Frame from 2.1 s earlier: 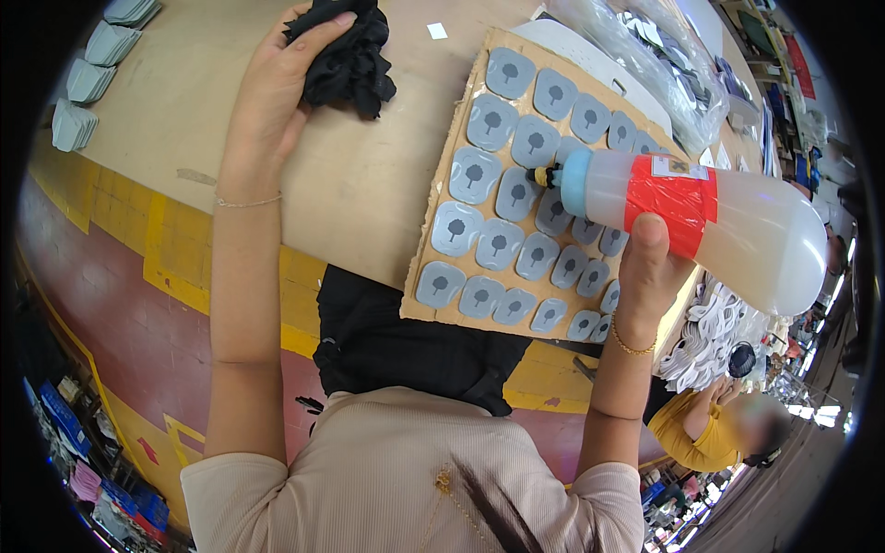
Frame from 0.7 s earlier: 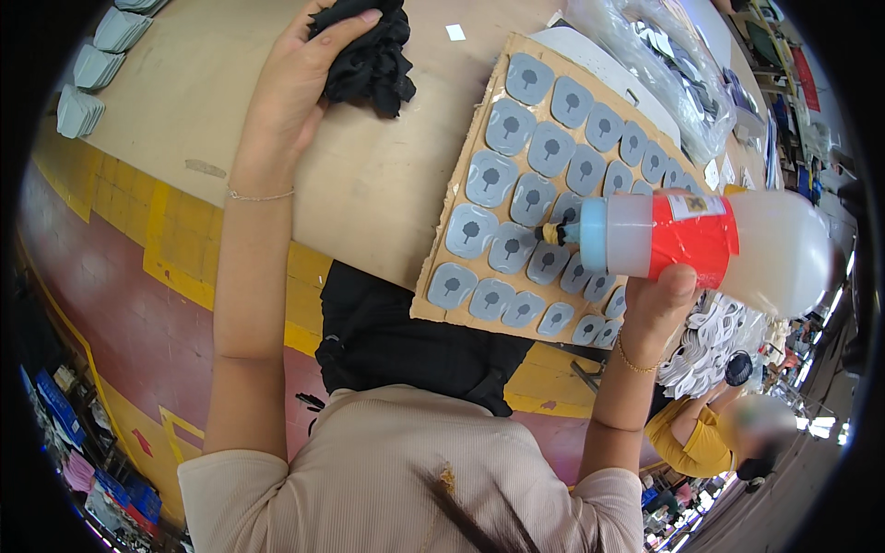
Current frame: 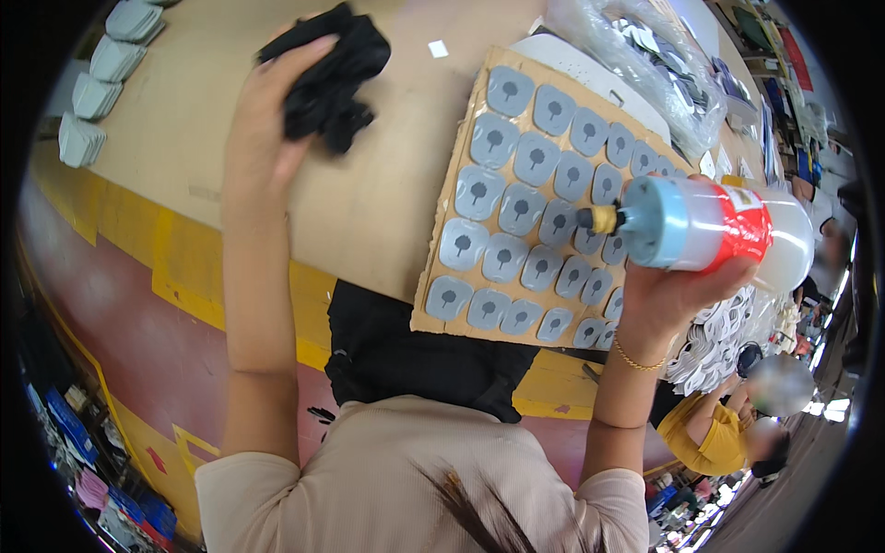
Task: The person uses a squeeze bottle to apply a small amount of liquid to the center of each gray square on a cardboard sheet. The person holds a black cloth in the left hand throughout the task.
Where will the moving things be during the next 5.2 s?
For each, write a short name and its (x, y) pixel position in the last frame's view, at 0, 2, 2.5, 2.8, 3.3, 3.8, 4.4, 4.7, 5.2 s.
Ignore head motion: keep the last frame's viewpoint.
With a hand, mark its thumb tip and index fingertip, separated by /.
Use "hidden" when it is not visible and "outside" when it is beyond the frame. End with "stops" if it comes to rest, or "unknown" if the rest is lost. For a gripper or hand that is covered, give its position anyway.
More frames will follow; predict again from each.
translucent squeeze bottle with red tape and blue cap: (722, 228) (731, 177) (689, 201) (724, 175) (689, 126) (715, 145) (780, 229) (718, 178) (716, 176)
black cloth: (332, 76) hidden hidden hidden (123, 295) (258, 156) (306, 92) (316, 78) (320, 76)
right hand: (751, 272)/(715, 186) (716, 178)/(710, 132) (601, 203)/(645, 159) (736, 188)/(714, 131) (619, 128)/(647, 94) (737, 158)/(703, 103) (809, 254)/(790, 188) (677, 175)/(695, 141) (710, 191)/(695, 138)

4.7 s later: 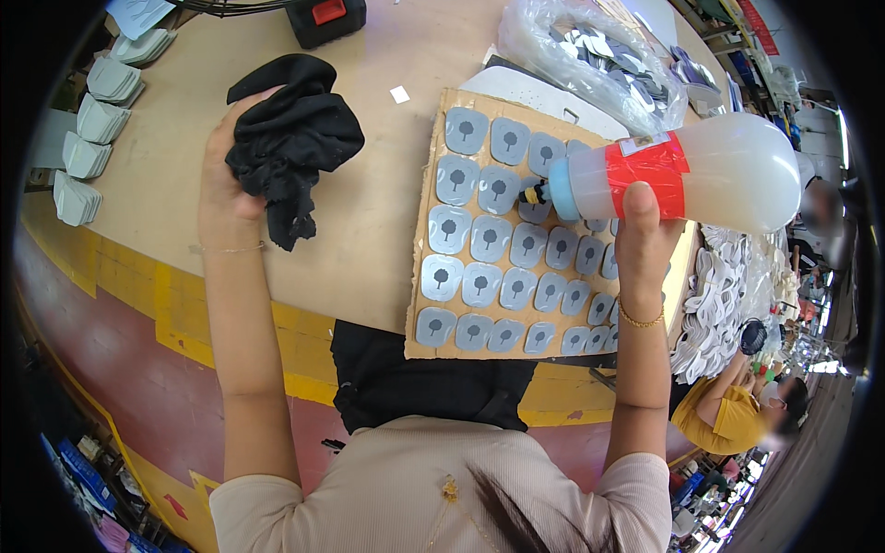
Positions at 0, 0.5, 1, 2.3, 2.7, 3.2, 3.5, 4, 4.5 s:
translucent squeeze bottle with red tape and blue cap: (675, 177) (672, 176) (660, 172) (649, 117) (631, 105) (621, 140) (671, 104) (631, 93) (681, 81)
right hand: (631, 184)/(650, 144) (664, 193)/(650, 142) (604, 176)/(628, 144) (615, 114)/(620, 91) (604, 106)/(606, 82) (546, 155)/(583, 116) (685, 114)/(651, 69) (577, 88)/(593, 72) (694, 77)/(652, 46)

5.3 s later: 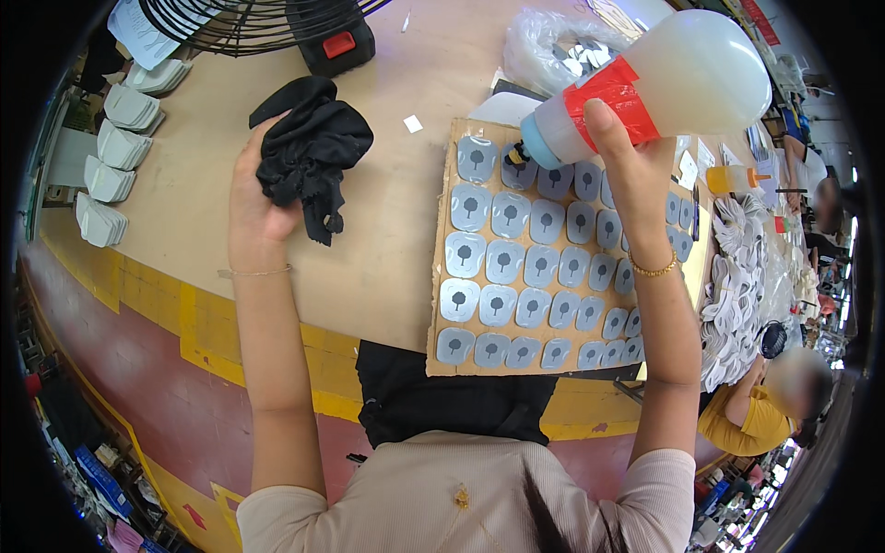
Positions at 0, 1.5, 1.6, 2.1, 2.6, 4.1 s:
translucent squeeze bottle with red tape and blue cap: (639, 97) (693, 129) (686, 134) (818, 181) (674, 141) (701, 168)
right hand: (592, 103)/(597, 84) (669, 125)/(667, 104) (656, 133)/(667, 105) (822, 200)/(805, 117) (640, 138)/(642, 123) (691, 169)/(688, 139)

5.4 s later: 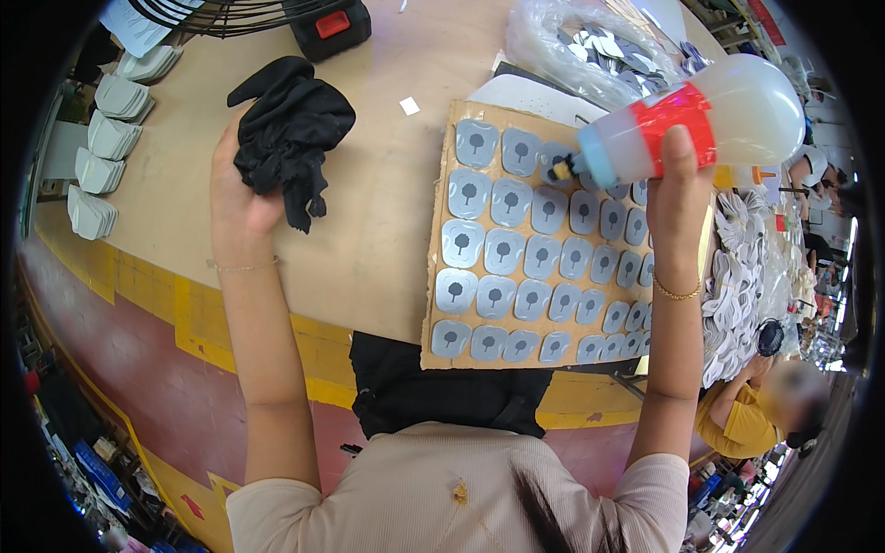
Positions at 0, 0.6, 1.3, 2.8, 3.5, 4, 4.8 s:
translucent squeeze bottle with red tape and blue cap: (689, 129) (687, 128) (698, 157) (690, 250) (735, 248) (694, 230) (796, 357)
right hand: (672, 124)/(667, 101) (636, 121)/(657, 103) (667, 153)/(675, 133) (651, 271)/(671, 208) (760, 271)/(740, 212) (650, 234)/(671, 201) (794, 421)/(813, 307)

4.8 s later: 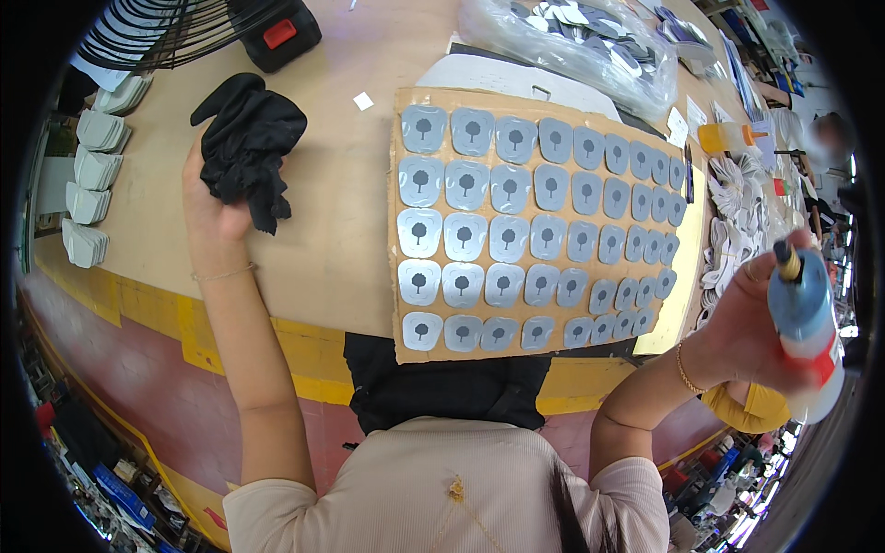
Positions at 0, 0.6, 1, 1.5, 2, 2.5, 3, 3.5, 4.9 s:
translucent squeeze bottle with red tape and blue cap: (806, 332) (750, 306) (680, 269) (726, 252) (701, 187) (707, 179) (706, 180) (687, 185) (732, 181)
right hand: (806, 405)/(822, 274) (746, 324)/(740, 241) (616, 259)/(651, 204) (709, 253)/(697, 196) (643, 181)/(667, 156) (659, 164)/(679, 144) (681, 173)/(684, 138) (621, 183)/(649, 150) (744, 189)/(717, 134)

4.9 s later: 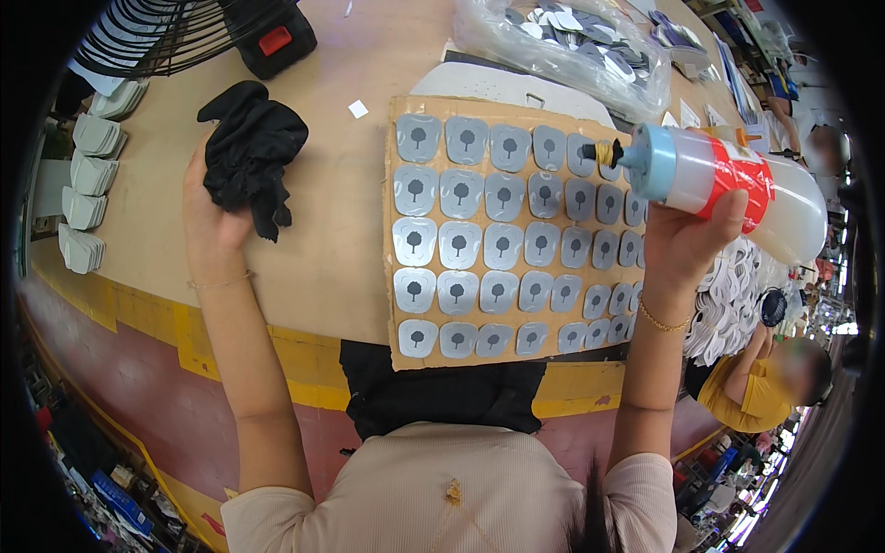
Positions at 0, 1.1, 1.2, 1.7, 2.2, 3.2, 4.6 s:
translucent squeeze bottle with red tape and blue cap: (725, 185) (689, 115) (685, 113) (722, 140) (696, 129) (707, 186) (702, 218)
right hand: (737, 193)/(710, 139) (630, 104)/(647, 90) (626, 105)/(644, 92) (677, 119)/(689, 106) (649, 117)/(664, 103) (652, 181)/(675, 157) (645, 221)/(682, 185)

